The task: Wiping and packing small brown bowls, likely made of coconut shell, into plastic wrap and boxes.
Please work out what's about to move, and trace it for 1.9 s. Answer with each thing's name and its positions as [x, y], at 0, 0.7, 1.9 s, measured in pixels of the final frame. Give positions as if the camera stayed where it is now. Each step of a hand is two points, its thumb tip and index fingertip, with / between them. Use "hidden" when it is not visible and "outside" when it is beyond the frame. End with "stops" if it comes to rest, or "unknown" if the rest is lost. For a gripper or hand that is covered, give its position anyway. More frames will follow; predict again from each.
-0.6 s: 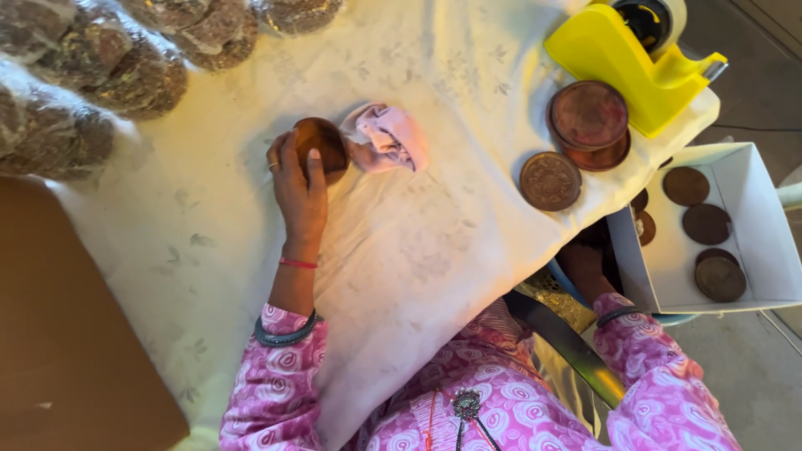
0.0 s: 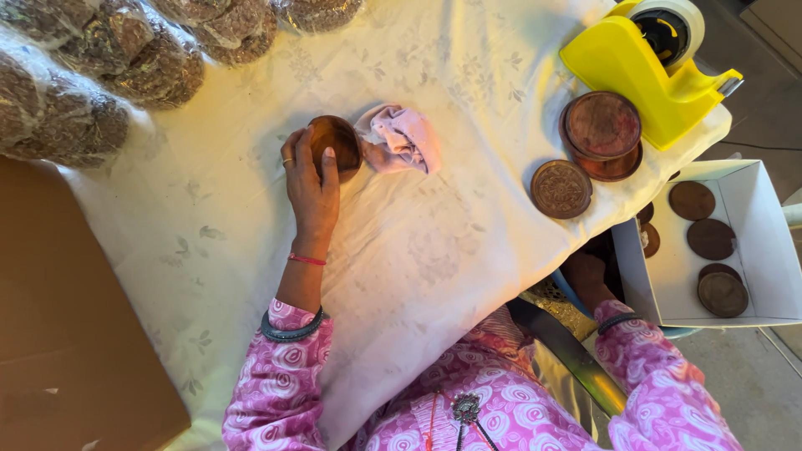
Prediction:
dark brown round wooden piece: hidden [600, 265] [485, 136]
right hand: [567, 262]/[567, 263] [599, 270]/[609, 250] [481, 160]/[478, 125]

